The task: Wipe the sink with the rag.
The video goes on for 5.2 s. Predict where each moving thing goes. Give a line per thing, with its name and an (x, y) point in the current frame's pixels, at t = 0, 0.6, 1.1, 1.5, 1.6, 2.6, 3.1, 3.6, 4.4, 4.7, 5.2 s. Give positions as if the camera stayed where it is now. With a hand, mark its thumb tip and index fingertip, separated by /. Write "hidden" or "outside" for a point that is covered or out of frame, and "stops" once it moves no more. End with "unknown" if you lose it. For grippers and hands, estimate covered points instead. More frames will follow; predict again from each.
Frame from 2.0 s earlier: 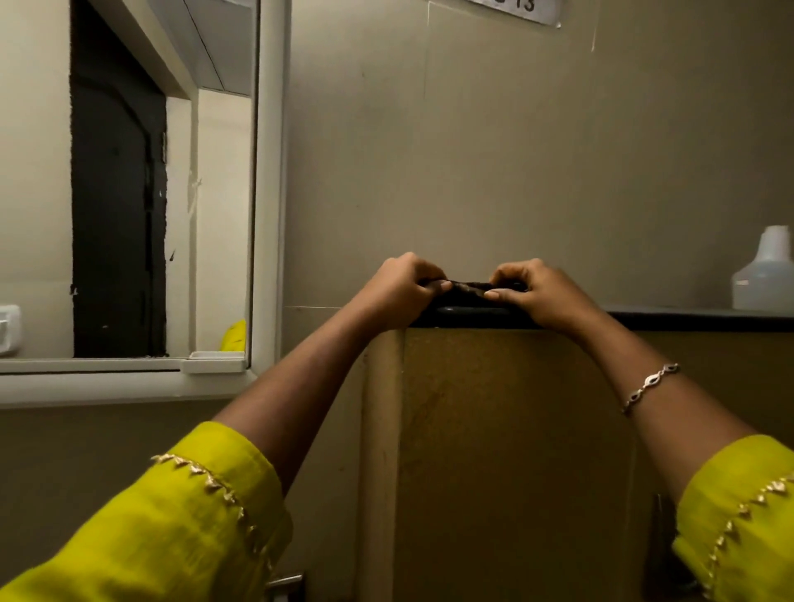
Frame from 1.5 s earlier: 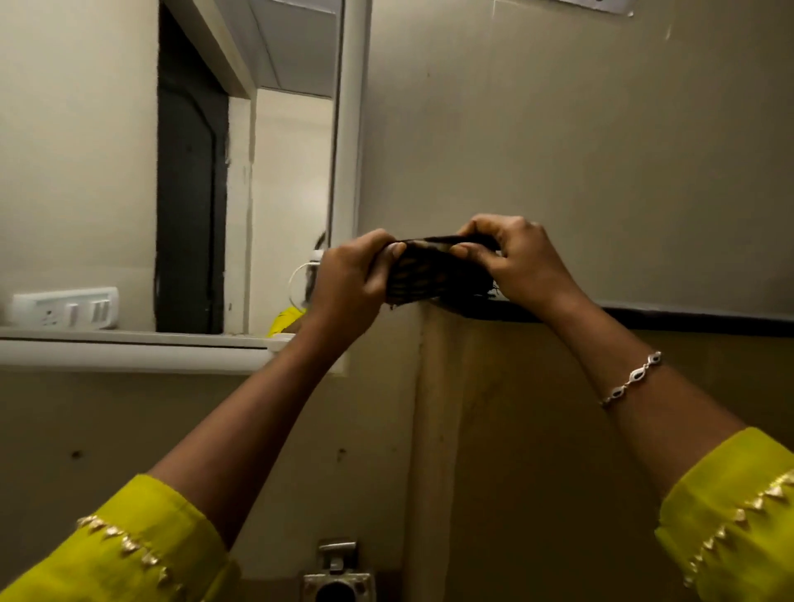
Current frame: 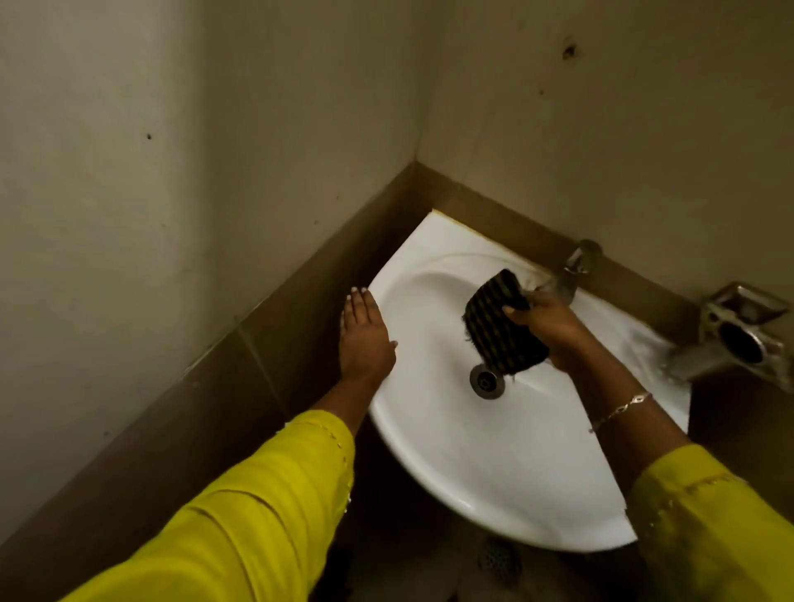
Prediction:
dark checkered rag: (504, 324) (506, 291) (510, 273) (503, 269) (494, 260) (404, 262) (490, 262) (506, 284) (387, 281) (395, 281) (385, 301)
left hand: (396, 336)/(359, 289) (387, 331)/(359, 284) (400, 330)/(361, 284) (401, 326)/(362, 283) (400, 325)/(361, 283) (408, 325)/(354, 279) (402, 327)/(354, 284) (396, 326)/(353, 285) (389, 304)/(337, 278) (378, 303)/(334, 280) (326, 305)/(340, 307)
right hand: (505, 305)/(498, 298) (470, 304)/(490, 274) (479, 275)/(489, 272) (476, 274)/(484, 260) (467, 266)/(473, 249) (382, 278)/(373, 258) (459, 274)/(474, 243) (485, 317)/(491, 273) (388, 310)/(354, 283) (361, 267)/(376, 232) (353, 298)/(389, 262)

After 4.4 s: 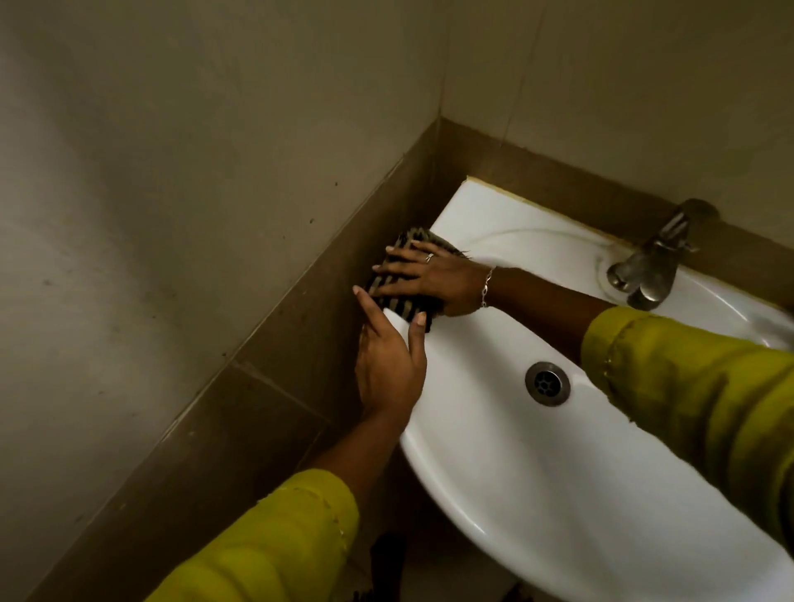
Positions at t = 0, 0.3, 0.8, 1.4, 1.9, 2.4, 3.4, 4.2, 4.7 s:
dark checkered rag: (416, 276) (426, 274) (414, 301) (431, 415) (493, 516) (627, 589) outside outside (783, 391)
left hand: (418, 311)/(352, 282) (402, 313)/(348, 285) (342, 316)/(361, 312) (438, 367)/(411, 312) (496, 420)/(476, 394) (518, 448)/(461, 390) (495, 430)/(458, 393) (509, 440)/(455, 388) (523, 450)/(459, 388)
right hand: (419, 310)/(376, 281) (383, 261)/(398, 216) (376, 301)/(416, 252) (390, 402)/(410, 349) (474, 519)/(466, 485) (602, 579)/(573, 540) outside/(747, 507) (762, 472)/outside (712, 394)/(773, 353)

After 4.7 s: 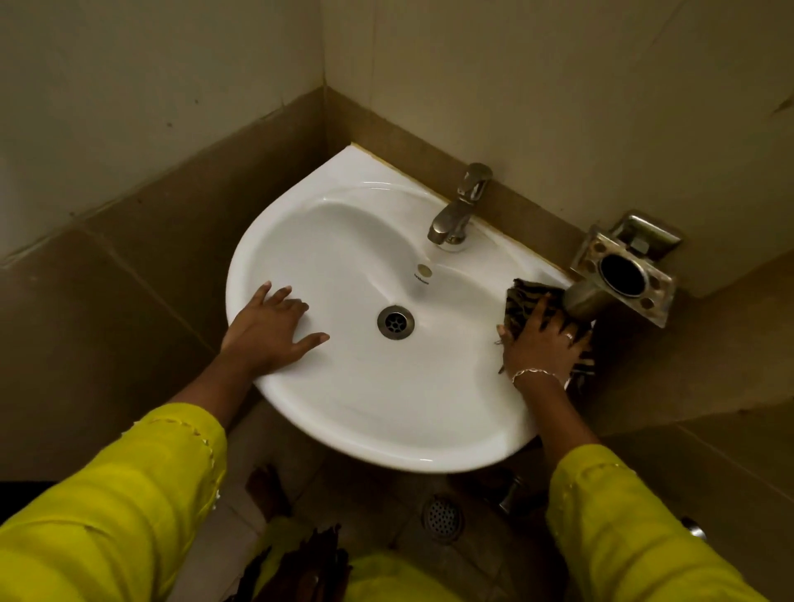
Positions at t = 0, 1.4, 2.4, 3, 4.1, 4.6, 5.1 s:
dark checkered rag: (547, 328) (436, 255) (291, 217) (270, 253) (305, 380) (378, 427) (498, 407)
left hand: (326, 336)/(305, 303) (313, 318)/(288, 299) (283, 280)/(242, 249) (251, 272)/(224, 248) (306, 295)/(297, 285) (312, 311)/(281, 281) (311, 309)/(279, 281)
right hand: (502, 329)/(547, 300) (432, 288)/(407, 241) (262, 218)/(272, 191) (234, 241)/(276, 211) (252, 390)/(281, 334) (343, 430)/(347, 391) (468, 426)/(462, 410)

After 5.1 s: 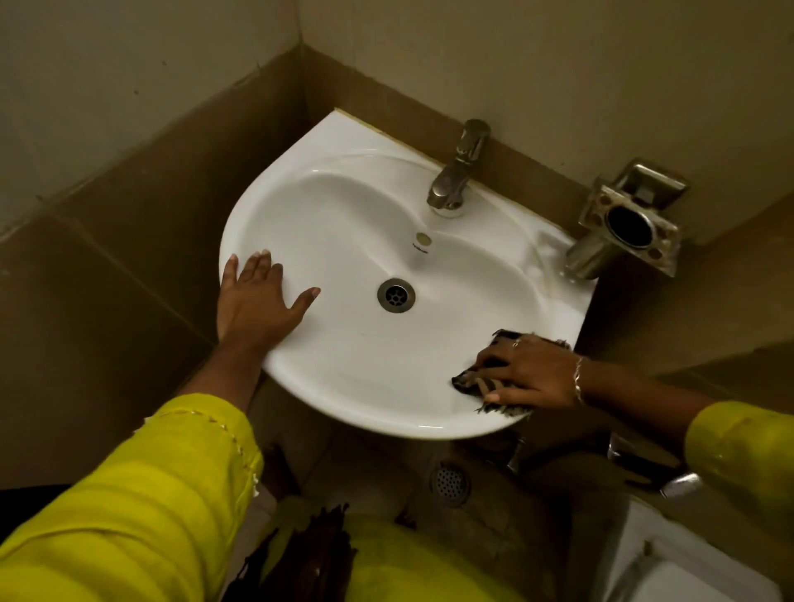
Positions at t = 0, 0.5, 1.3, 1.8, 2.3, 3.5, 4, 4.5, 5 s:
dark checkered rag: (510, 370) (492, 267) (502, 285) (484, 371) (338, 370) (334, 226) (303, 282) (338, 349) (437, 383)
left hand: (311, 287)/(274, 261) (314, 287)/(275, 271) (307, 285)/(275, 270) (312, 282)/(278, 270) (286, 263)/(281, 249) (295, 260)/(269, 232) (297, 265)/(268, 231) (300, 269)/(266, 236) (293, 269)/(262, 238)
right hand: (483, 390)/(472, 376) (507, 297)/(490, 278) (496, 324)/(496, 300) (464, 404)/(458, 369) (324, 382)/(304, 345) (303, 235)/(318, 202) (267, 295)/(279, 256) (305, 365)/(309, 328) (424, 404)/(404, 370)

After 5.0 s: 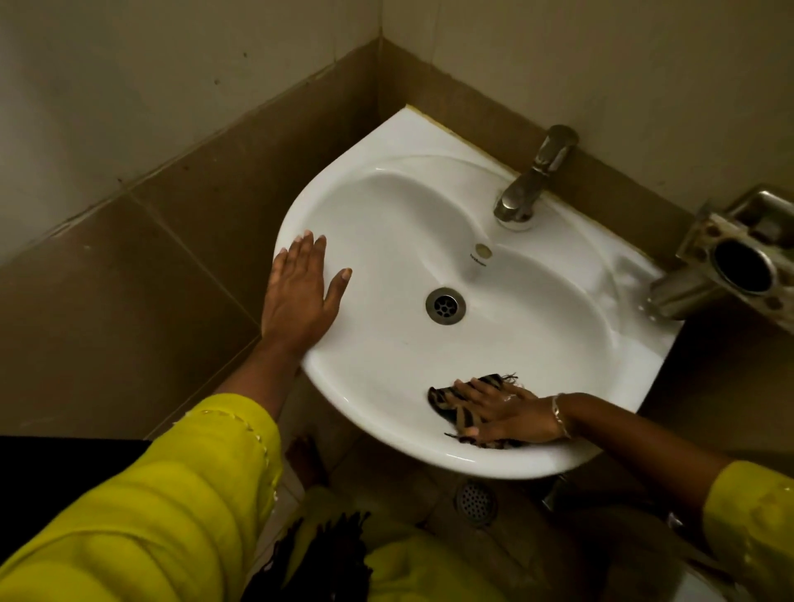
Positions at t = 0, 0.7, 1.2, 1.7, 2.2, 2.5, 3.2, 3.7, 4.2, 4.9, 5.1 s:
dark checkered rag: (479, 410) (520, 290) (487, 262) (520, 346) (393, 357) (357, 282) (415, 275) (428, 351) (480, 332) (437, 347) (438, 308)
left hand: (344, 270)/(318, 235) (346, 269)/(321, 240) (344, 268)/(319, 239) (347, 269)/(320, 241) (347, 269)/(323, 243) (346, 268)/(324, 244) (348, 267)/(323, 242) (347, 270)/(322, 245) stops
right hand: (463, 430)/(444, 389) (516, 307)/(500, 293) (491, 283)/(461, 258) (501, 376)/(484, 338) (386, 383)/(371, 336) (338, 303)/(336, 276) (385, 291)/(397, 254) (404, 358)/(401, 328) (452, 339)/(452, 322) (459, 303)/(419, 322) (431, 288)/(434, 279)

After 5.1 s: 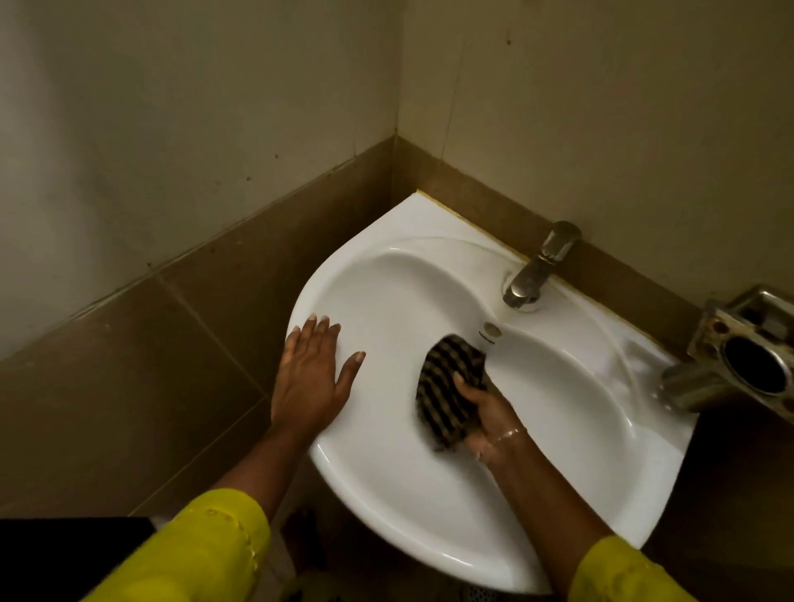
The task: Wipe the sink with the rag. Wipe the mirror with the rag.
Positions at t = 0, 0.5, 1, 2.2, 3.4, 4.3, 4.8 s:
dark checkered rag: (449, 390) (416, 281) (478, 359) (382, 390) hidden hidden hidden
right hand: (443, 371)/(444, 357) (402, 308)/(377, 274) (492, 427)/(474, 372) (387, 367)/(359, 363) unknown

